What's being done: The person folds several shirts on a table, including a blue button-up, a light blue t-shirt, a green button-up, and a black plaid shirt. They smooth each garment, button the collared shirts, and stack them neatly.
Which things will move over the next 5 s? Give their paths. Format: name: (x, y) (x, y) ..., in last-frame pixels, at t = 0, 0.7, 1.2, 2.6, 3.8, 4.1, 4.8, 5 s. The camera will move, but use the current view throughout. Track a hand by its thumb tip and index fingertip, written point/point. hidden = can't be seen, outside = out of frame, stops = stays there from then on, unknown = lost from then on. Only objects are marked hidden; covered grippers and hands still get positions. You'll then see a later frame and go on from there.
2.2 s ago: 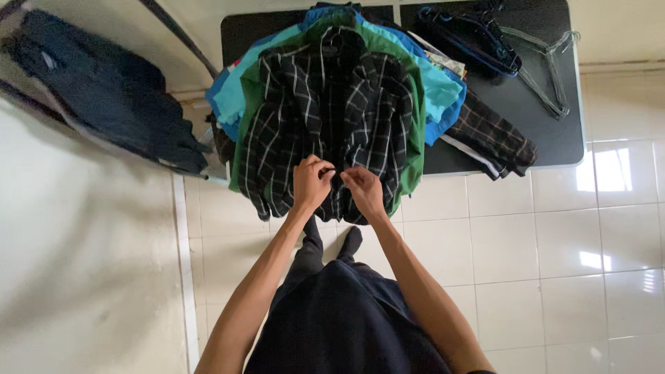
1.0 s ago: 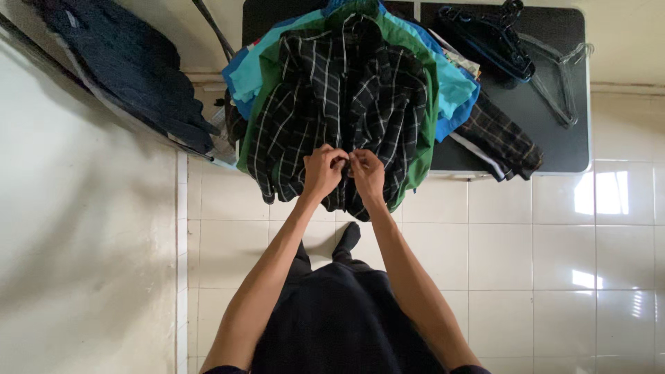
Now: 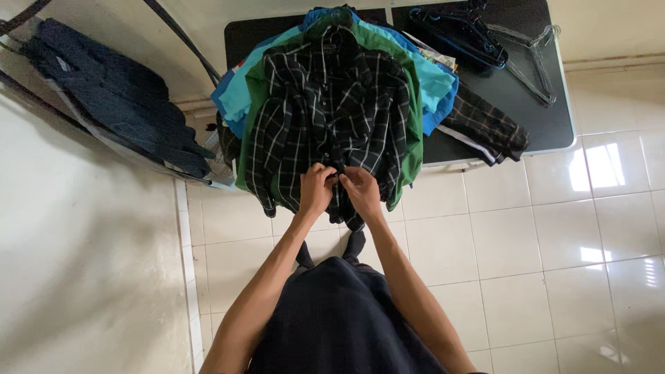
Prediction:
left hand: (334, 177)/(335, 172) (321, 162)/(320, 161) (338, 185)/(340, 169) (330, 175)/(330, 179) (313, 147)/(316, 146) (306, 117)/(309, 115) (306, 67)/(306, 48) (301, 67)/(297, 44)
right hand: (342, 175)/(345, 171) (352, 170)/(353, 167) (363, 162)/(361, 163) (366, 173)/(364, 177) (351, 154)/(347, 152) (339, 127)/(341, 113) (336, 63)/(339, 44) (335, 65)/(342, 40)

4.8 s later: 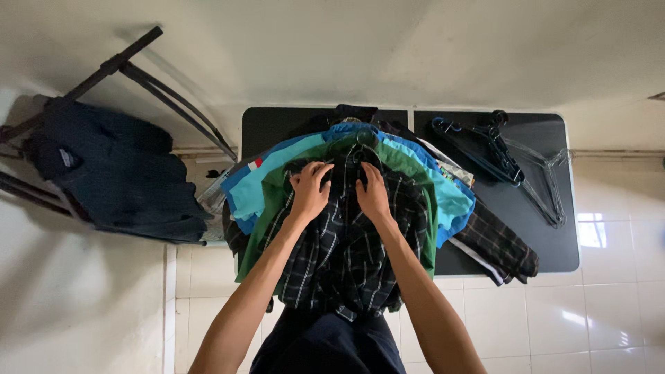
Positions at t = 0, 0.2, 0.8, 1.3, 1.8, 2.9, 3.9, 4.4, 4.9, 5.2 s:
black plaid shirt: (348, 234) (345, 228) (345, 229) (346, 239) (345, 239) (352, 247) (356, 227) stops
black plastic hanger: hidden hidden hidden (389, 183) (401, 181) (433, 231) (480, 158) (471, 153) (496, 147) (496, 147)
left hand: (329, 184)/(331, 166) (322, 177)/(321, 156) (313, 168)/(314, 168) (306, 167)/(308, 167) (317, 173)/(318, 165) (398, 225)/(425, 201) (438, 167)/(449, 142) (428, 160)/(441, 137) (434, 164)/(440, 152) (425, 169)/(429, 162)
right hand: (358, 180)/(363, 161) (356, 177)/(365, 153) (361, 166)/(367, 164) (395, 177)/(397, 179) (410, 166)/(403, 167) (458, 215)/(452, 218) (465, 184)/(493, 157) (455, 179)/(481, 153) (450, 186)/(474, 166) (441, 193)/(462, 173)

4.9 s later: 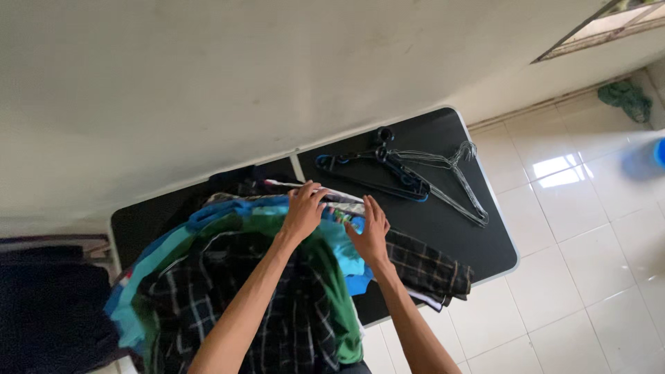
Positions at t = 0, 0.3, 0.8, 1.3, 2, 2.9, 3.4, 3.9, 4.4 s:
navy sweater on a hanger: (52, 317) (52, 317) (52, 317) (52, 317) (52, 317) (8, 269) (21, 281) (66, 290) (113, 312)
left hand: (324, 205)/(327, 191) (297, 226)/(300, 216) (196, 295)/(200, 285) (144, 344)/(144, 333) outside outside outside outside outside
right hand: (347, 225)/(366, 197) (327, 245)/(343, 216) (245, 311)/(257, 277) (194, 346)/(192, 311) outside outside outside outside outside

